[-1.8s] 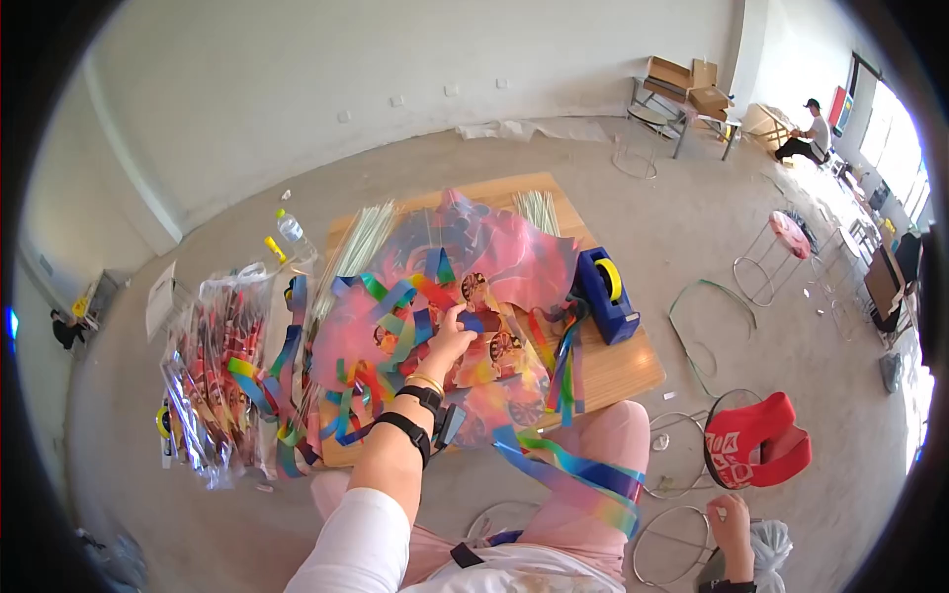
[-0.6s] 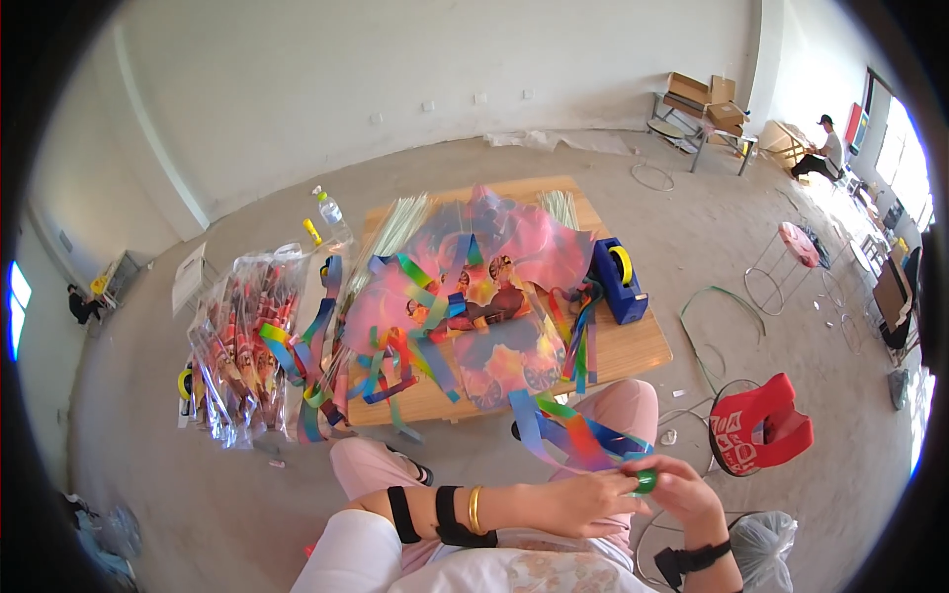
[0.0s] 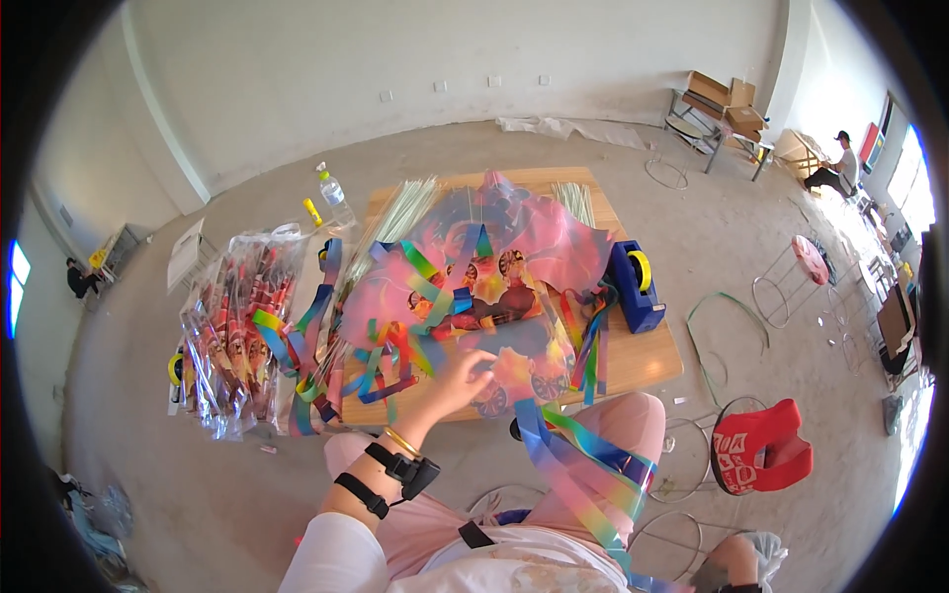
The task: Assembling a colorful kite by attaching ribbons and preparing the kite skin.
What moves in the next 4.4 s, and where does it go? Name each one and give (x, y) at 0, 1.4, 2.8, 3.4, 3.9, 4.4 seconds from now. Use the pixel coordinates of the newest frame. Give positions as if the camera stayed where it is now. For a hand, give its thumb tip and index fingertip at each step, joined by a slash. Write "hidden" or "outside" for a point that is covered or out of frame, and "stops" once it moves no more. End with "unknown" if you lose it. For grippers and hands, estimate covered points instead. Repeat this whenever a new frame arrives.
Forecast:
stack of pink printed kite skins: (482, 274) (463, 257) (461, 278) (474, 286) (485, 290) (485, 290)
bunch of rainbow ribbon tails: (590, 467) (599, 462) (599, 462) (587, 459) (563, 455) (575, 470)
left hand: (492, 377)/(494, 361) (487, 392)/(477, 372) (472, 390)/(468, 377) (507, 418)/(512, 430) (538, 454)/(543, 461) (547, 469)/(553, 473)
right hand: (708, 546)/(721, 548) (509, 295)/(511, 284) (517, 331)/(517, 322) (542, 395)/(535, 384) (469, 416)/(460, 399) (662, 526)/(640, 532)

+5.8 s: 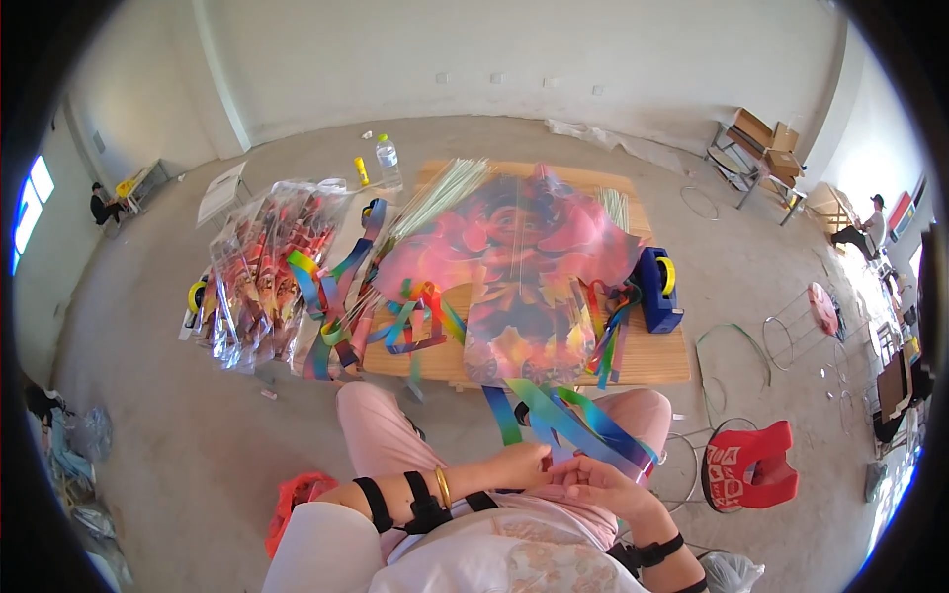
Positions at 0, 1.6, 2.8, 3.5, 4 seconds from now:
bunch of rainbow ribbon tails: (586, 430) (587, 445) (565, 432) (582, 429) (630, 419)
left hand: (554, 478)/(551, 470) (493, 452)/(497, 443) (440, 421)/(445, 417) (458, 415)/(462, 413) (469, 429)/(474, 425)
right hand: (571, 492)/(551, 473) (671, 565)/(681, 561) (551, 436)/(545, 434) (584, 454)/(578, 429) (640, 439)/(634, 416)

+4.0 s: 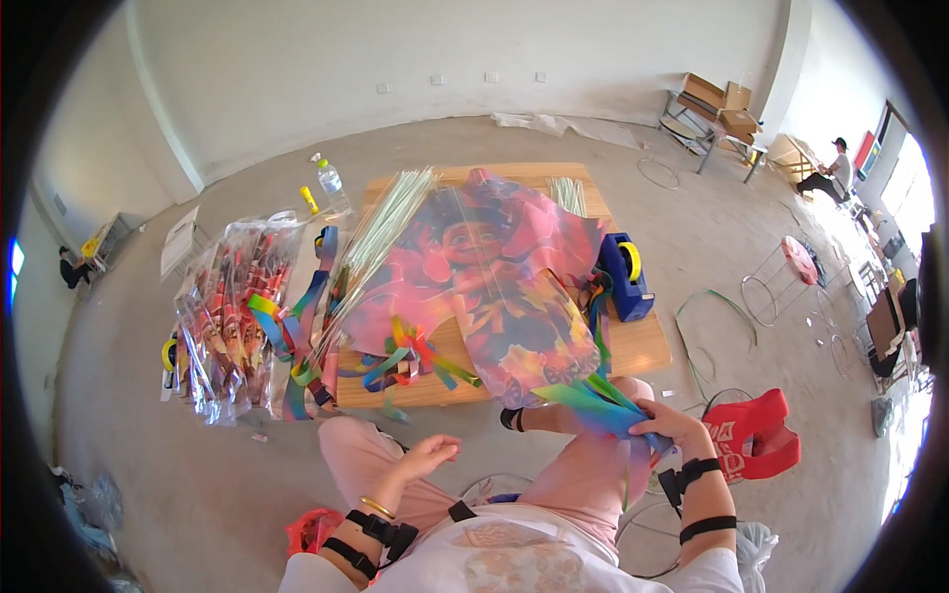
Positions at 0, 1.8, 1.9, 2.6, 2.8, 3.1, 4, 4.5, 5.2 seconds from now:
stack of pink printed kite skins: (492, 282) (473, 262) (476, 262) (454, 231) (462, 221) (465, 224) (501, 205) (532, 184) (530, 70)
bunch of rainbow ribbon tails: (615, 415) (599, 352) (602, 339) (556, 129) (560, 119) (567, 107) (641, 105) (700, 96) (796, 99)
left hand: (454, 447)/(460, 442) (464, 409)/(471, 406) (480, 435)/(489, 429) (427, 290)/(467, 298) (427, 259)/(461, 261) (435, 250)/(455, 256) (466, 229)/(477, 237) (482, 175)/(483, 171) (471, 39)/(477, 35)
right hand: (629, 434)/(620, 410) (629, 371)/(610, 340) (628, 354)/(606, 322) (555, 88)/(538, 87) (556, 71)/(542, 74) (553, 59)/(546, 65) (641, 56)/(630, 60) (717, 73)/(700, 66) (836, 129)/(822, 117)

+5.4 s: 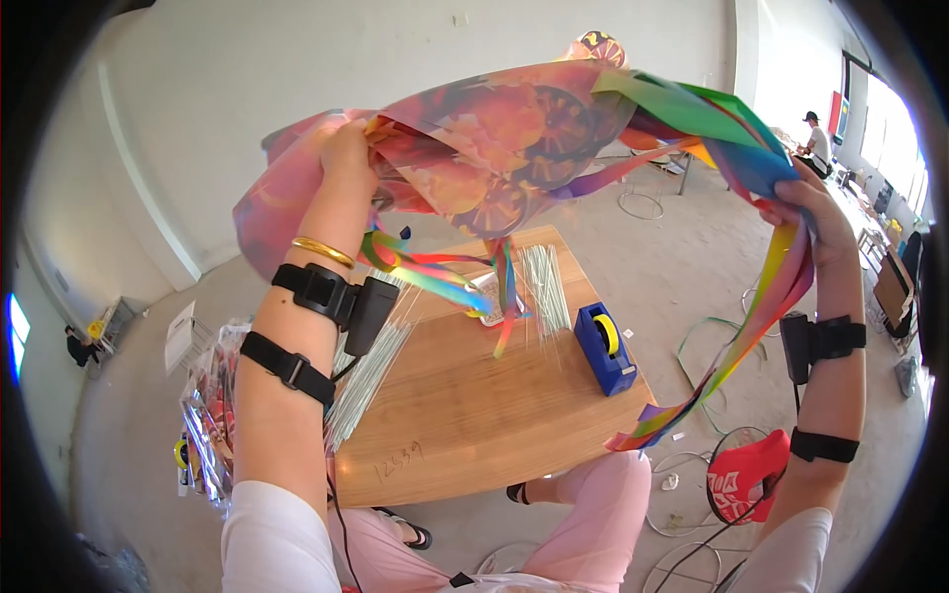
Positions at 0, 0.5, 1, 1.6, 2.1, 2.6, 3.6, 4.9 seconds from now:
stack of pink printed kite skins: (437, 156) (401, 177) (347, 190) (408, 409) (399, 417) (415, 409) (427, 400) (427, 400)
bunch of rainbow ribbon tails: (749, 163) (668, 189) (641, 167) (585, 322) (566, 291) (614, 334) (593, 342) (593, 342)
left hand: (362, 123)/(364, 116) (345, 141)/(343, 144) (289, 168)/(298, 175) (417, 437)/(421, 434) (452, 432)/(458, 431) (514, 457)/(502, 442) (459, 485)/(447, 463) (457, 495)/(446, 471)
right hand: (783, 181)/(762, 153) (675, 189)/(662, 177) (653, 164)/(642, 151) (591, 296)/(584, 288) (575, 258)/(568, 248) (644, 303)/(640, 286) (591, 384)/(593, 371) (576, 370)/(578, 360)

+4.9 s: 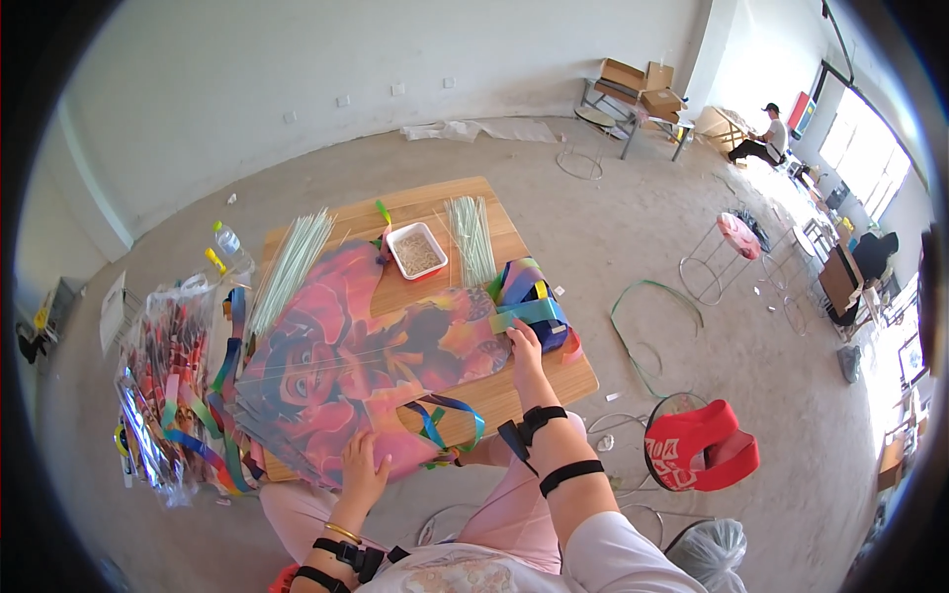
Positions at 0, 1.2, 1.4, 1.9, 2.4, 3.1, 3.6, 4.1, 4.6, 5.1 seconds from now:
single rainbow ribbon tail: (526, 313) (620, 292) (629, 316) (427, 325) (390, 375) (394, 362) (385, 354) (391, 365) (393, 363) (402, 360)
left hand: (388, 460)/(376, 435) (387, 456)/(373, 434) (389, 453)/(376, 432) (375, 475)/(355, 449) (326, 476)/(308, 454) (367, 405)/(348, 373) (358, 408)/(336, 376) (353, 409)/(334, 377) (350, 405)/(330, 378) (354, 413)/(331, 383)
right hand: (509, 327)/(511, 317) (748, 237)/(735, 219) (723, 233)/(724, 218) (339, 357)/(345, 320) (291, 384)/(287, 353) (279, 389)/(274, 359) (379, 351)/(384, 326) (421, 361)/(417, 342) (408, 398)/(398, 369) (443, 381)/(438, 353)

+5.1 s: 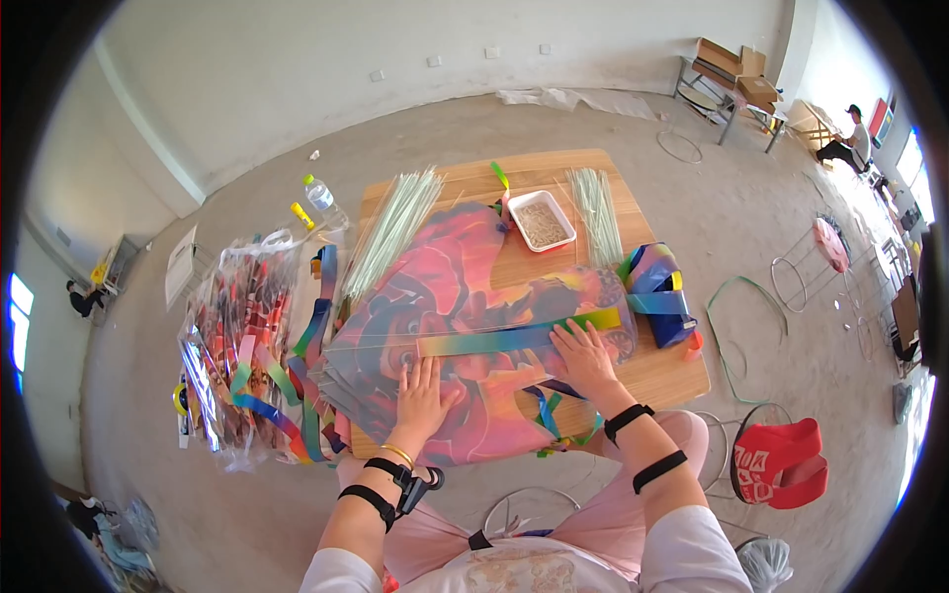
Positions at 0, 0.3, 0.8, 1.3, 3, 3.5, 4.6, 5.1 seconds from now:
stack of pink printed kite skins: (449, 326) (449, 326) (450, 334) (450, 340) (462, 351) (465, 351) (469, 353) (461, 349)
single rainbow ribbon tail: (512, 337) (518, 334) (532, 341) (532, 341) (532, 341) (532, 341) (532, 341) (533, 351)
left hand: (457, 391)/(435, 357) (450, 395)/(434, 363) (424, 460)/(418, 454) (441, 450)/(440, 458) (478, 452)/(484, 457) (463, 438)/(471, 439) (470, 459)/(477, 465) (475, 470)/(484, 466)
right hand: (557, 364)/(555, 333) (569, 360)/(567, 330) (544, 412)/(543, 405) (520, 443)/(531, 438) (552, 478)/(552, 480) (555, 467)/(554, 444) (605, 419)/(607, 399) (533, 377)/(524, 360)

